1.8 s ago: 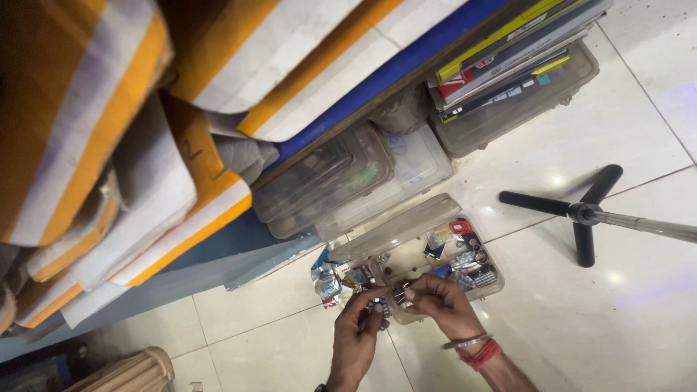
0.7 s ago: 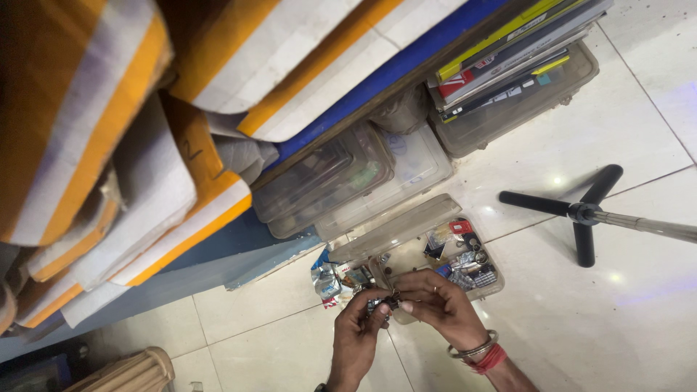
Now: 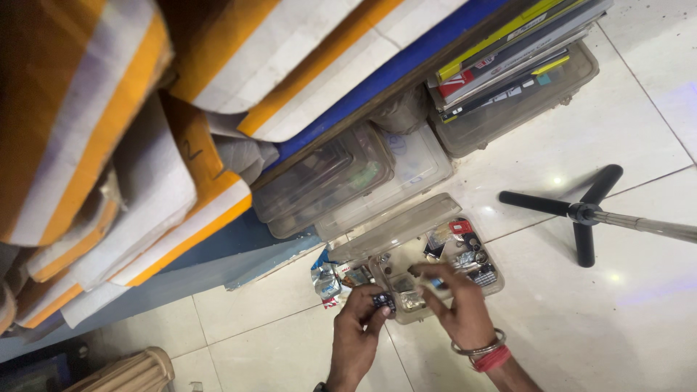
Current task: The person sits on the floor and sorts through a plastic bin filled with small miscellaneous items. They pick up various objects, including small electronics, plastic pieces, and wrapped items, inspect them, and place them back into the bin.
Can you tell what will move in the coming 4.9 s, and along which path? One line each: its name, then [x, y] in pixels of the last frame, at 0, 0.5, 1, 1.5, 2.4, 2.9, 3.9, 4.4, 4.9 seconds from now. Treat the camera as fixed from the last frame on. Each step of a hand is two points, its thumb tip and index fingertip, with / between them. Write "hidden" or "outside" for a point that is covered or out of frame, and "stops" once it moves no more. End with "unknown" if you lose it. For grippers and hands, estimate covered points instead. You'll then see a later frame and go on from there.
black phone keypad: [383, 302] [414, 295] [395, 256] stops
small clear plastic pouch: hidden hidden [394, 309] [402, 307] [403, 312] [405, 305] [406, 315] [414, 300] [413, 299]
left hand: [387, 309]/[382, 290] [384, 308]/[382, 297] [385, 311]/[392, 294] [399, 327]/[394, 300] [392, 316]/[395, 308] [395, 311]/[396, 306] [396, 319]/[399, 311] [380, 311]/[384, 306] [350, 311]/[349, 300]
right hand: [421, 291]/[416, 265] [420, 291]/[420, 281] [400, 308]/[395, 290] [411, 304]/[404, 298] [413, 313]/[409, 309] [414, 309]/[412, 312] [412, 328]/[406, 306] [427, 300]/[426, 296] [395, 298]/[398, 294]

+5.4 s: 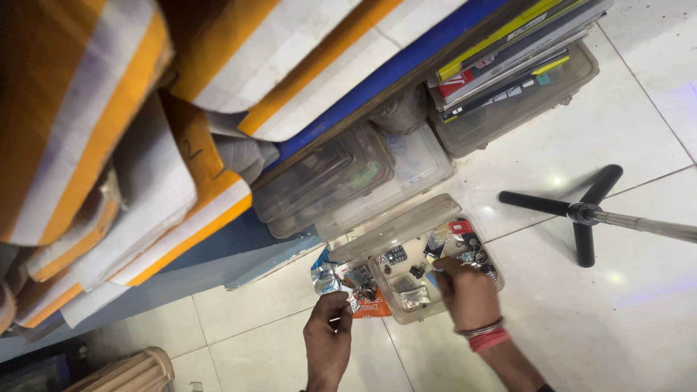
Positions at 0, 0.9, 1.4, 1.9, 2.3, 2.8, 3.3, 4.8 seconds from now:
small flex cable part: [351, 297] [394, 308] [393, 314] [405, 317] [405, 319] [413, 312] [407, 312] hidden
left hand: [348, 309]/[346, 296] [395, 315]/[387, 295] [400, 325]/[392, 302] [399, 324]/[401, 319] [394, 318]/[400, 310] [405, 313]/[408, 306] [400, 317]/[402, 309] [371, 305]/[358, 286]
right hand: [436, 273]/[434, 266] [402, 315]/[404, 309] [400, 313]/[401, 304] [407, 333]/[396, 305] [411, 328]/[402, 304] [419, 325]/[406, 295] [412, 330]/[407, 305] [414, 270]/[406, 250]

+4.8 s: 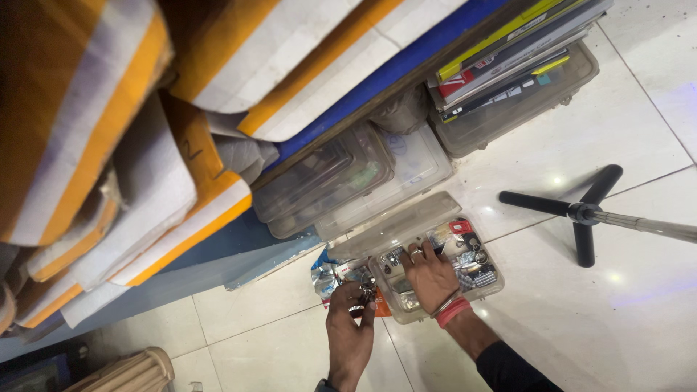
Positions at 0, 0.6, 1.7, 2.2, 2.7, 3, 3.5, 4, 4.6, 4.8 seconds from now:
black phone keypad: [393, 256] hidden [389, 301] [422, 270] [410, 252] stops
left hand: [371, 305]/[358, 286] [368, 303]/[362, 279] [388, 303]/[386, 296] [378, 300]/[376, 291] [396, 307]/[374, 277] [399, 315]/[382, 291] [357, 297]/[350, 286] [370, 298]/[362, 288] [380, 296]/[381, 286] [384, 300]/[386, 295]
right hand: [414, 269]/[406, 250] [410, 269]/[402, 250] [398, 298]/[392, 290] [427, 269]/[427, 262] [405, 321]/[382, 291] [399, 332]/[386, 301] [445, 283]/[448, 262] [416, 285]/[409, 263] [407, 304]/[408, 292] [403, 310]/[402, 296]

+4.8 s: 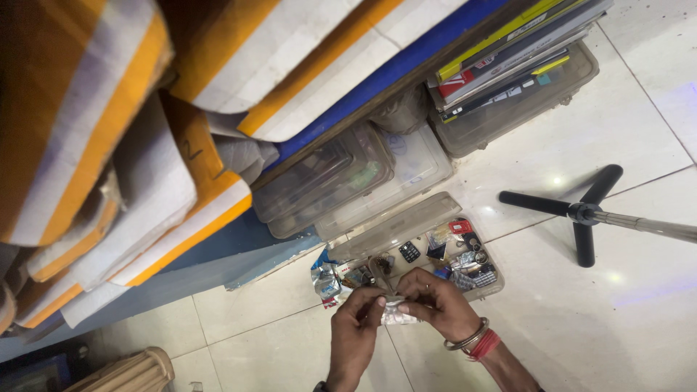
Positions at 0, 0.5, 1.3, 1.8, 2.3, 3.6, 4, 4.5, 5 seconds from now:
purple and white packet: [397, 309] [406, 294] [398, 303] [400, 292] [396, 290] [398, 293] [393, 290] [399, 290] [403, 286]
left hand: [383, 299]/[385, 294] [371, 296]/[374, 292] [381, 297]/[384, 295] [387, 302]/[391, 293] [389, 301]/[391, 302] [387, 297]/[392, 295] [384, 296]/[387, 291] [392, 290]/[393, 282] [396, 289]/[395, 274]
right hand: [402, 310]/[401, 296] [416, 293]/[407, 281] [414, 302]/[401, 292] [414, 288]/[409, 282] [412, 287]/[409, 288] [418, 301]/[401, 286] [403, 292]/[398, 272] [421, 289]/[413, 279] [412, 277]/[408, 269]

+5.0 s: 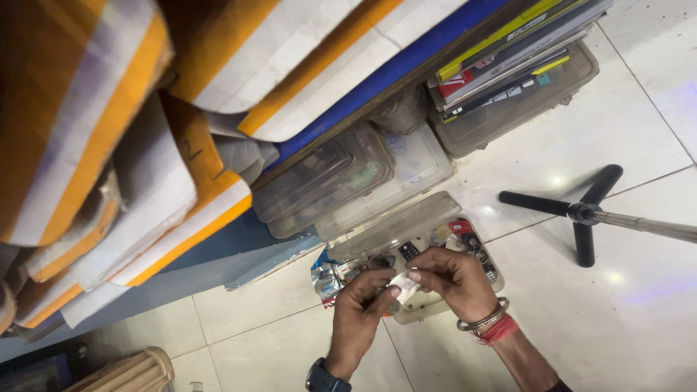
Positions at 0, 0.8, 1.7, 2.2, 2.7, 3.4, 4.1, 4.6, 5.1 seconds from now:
silver foil packet: hidden hidden [431, 271] [409, 287] [375, 323] [365, 280] stops
orange and white packet: hidden hidden hidden [421, 296] [435, 283] [419, 297] [412, 308] [416, 304] [404, 295]
left hand: [396, 289]/[395, 274] [381, 294]/[383, 284] [359, 294]/[344, 259] [406, 300]/[407, 288] [371, 318]/[372, 318] [417, 312]/[412, 296] [408, 304]/[410, 295] [407, 309]/[408, 300] [401, 305]/[388, 283]
right hand: [412, 277]/[408, 269] [462, 273]/[458, 254] [434, 272]/[438, 260] [412, 296]/[415, 291] [431, 287]/[428, 273] [421, 296]/[415, 278] [427, 305]/[420, 300] [425, 305]/[419, 297] [419, 301]/[415, 279]

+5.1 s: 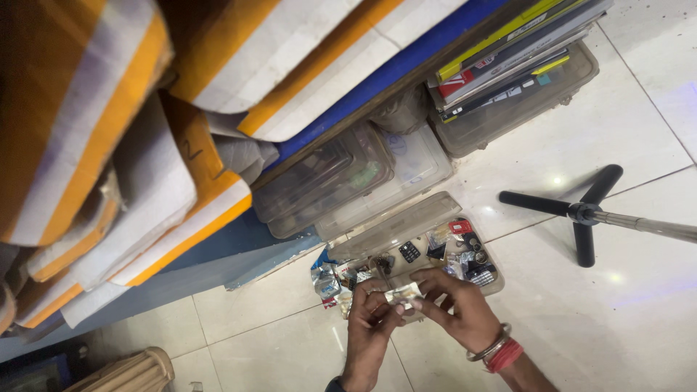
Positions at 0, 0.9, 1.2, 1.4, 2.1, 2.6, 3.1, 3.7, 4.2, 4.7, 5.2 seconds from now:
tiny clear plastic piece: hidden hidden hidden hidden hidden hidden hidden [408, 294] [413, 308] stops
left hand: [402, 305]/[389, 283] [410, 318]/[408, 298] [406, 311]/[401, 294] [410, 314]/[406, 301] [373, 304]/[353, 281] [415, 324]/[398, 295] [408, 320]/[392, 293] [419, 316]/[398, 281] [410, 309]/[407, 294] stops
right hand: [420, 301]/[415, 280] [426, 302]/[417, 296] [424, 295]/[418, 278] [419, 302]/[417, 298] [455, 275]/[447, 250] [458, 268]/[453, 245] [466, 268]/[460, 244] [413, 299]/[414, 280] [412, 302]/[420, 299] [413, 301]/[416, 293] [414, 299]/[414, 296]

